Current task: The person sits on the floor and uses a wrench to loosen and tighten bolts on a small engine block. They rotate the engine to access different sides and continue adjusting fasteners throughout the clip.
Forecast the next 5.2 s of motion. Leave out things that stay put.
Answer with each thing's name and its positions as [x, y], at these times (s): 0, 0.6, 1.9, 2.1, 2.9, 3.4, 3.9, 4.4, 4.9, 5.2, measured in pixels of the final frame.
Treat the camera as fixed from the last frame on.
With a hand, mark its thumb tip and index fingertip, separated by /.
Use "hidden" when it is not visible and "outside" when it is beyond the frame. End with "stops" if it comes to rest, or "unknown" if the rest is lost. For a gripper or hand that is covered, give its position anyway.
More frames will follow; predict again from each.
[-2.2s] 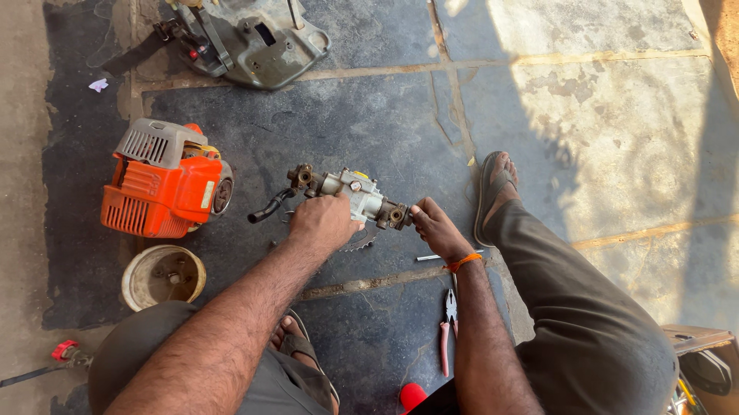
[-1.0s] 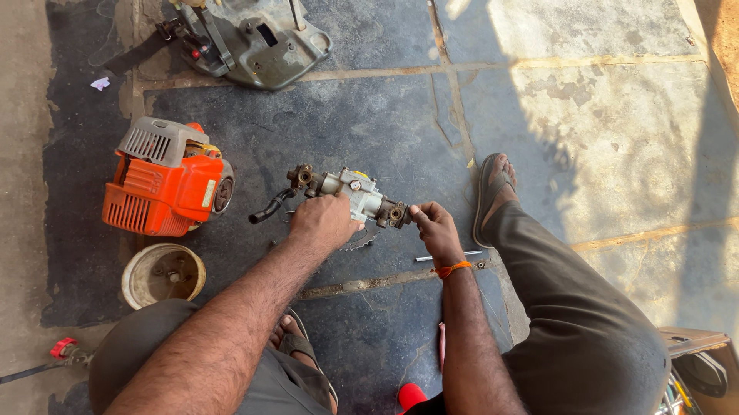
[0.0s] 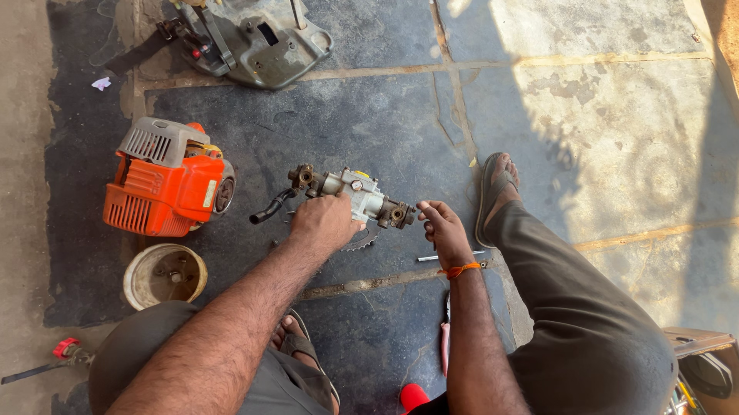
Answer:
long dark bolt: [416, 211] [415, 213] [412, 213] [414, 214] [413, 213] [414, 214] [415, 215] [416, 215] [444, 218] [404, 280]
left hand: [359, 226]/[335, 211] [361, 225]/[335, 212] [361, 226]/[336, 210] [360, 227]/[335, 213] [360, 227]/[335, 212] [360, 226]/[335, 214] [359, 227]/[335, 214] [358, 227]/[334, 211] [361, 227]/[335, 216] [373, 216]/[345, 214]
right hand: [421, 207]/[418, 208] [417, 212]/[415, 209] [414, 209]/[414, 214] [415, 207]/[413, 214] [415, 210]/[416, 211] [417, 209]/[417, 212] [416, 209]/[416, 215] [417, 213]/[419, 211] [458, 220]/[456, 224] [406, 256]/[402, 259]

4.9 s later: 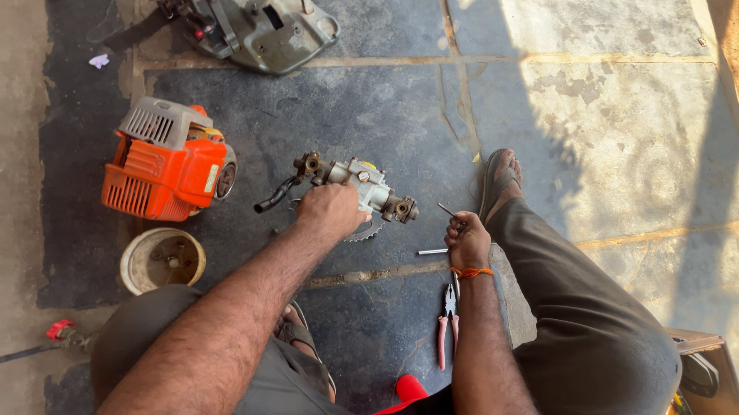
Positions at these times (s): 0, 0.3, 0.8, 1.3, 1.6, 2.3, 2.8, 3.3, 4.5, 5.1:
silver pump assembly with brass ends and black hose: [360, 187] [354, 184] [342, 183] [352, 187] [352, 185] [355, 196] [352, 193] [355, 191] [358, 182] [357, 194]
long dark bolt: [449, 212] [405, 273] hidden hidden hidden hidden [283, 277] stops
small silver open-ended wrench: [366, 276] [366, 276] [354, 277] [341, 279] [340, 283] [360, 309] stops
left hand: [366, 218]/[340, 206] [379, 207]/[350, 204] [370, 202]/[341, 185] [340, 198]/[332, 194] [364, 217]/[363, 215] [320, 191]/[284, 210] [325, 196]/[322, 215] [318, 198]/[315, 211] [335, 188]/[320, 203] [323, 198]/[324, 217]
right hand: [462, 214]/[460, 218] [408, 248]/[404, 252] [311, 254]/[308, 255] [334, 260]/[336, 261] [357, 277]/[344, 258] [368, 277]/[379, 279] [421, 202]/[401, 212] [417, 205]/[411, 194] [414, 190]/[404, 185] [419, 178]/[408, 175]

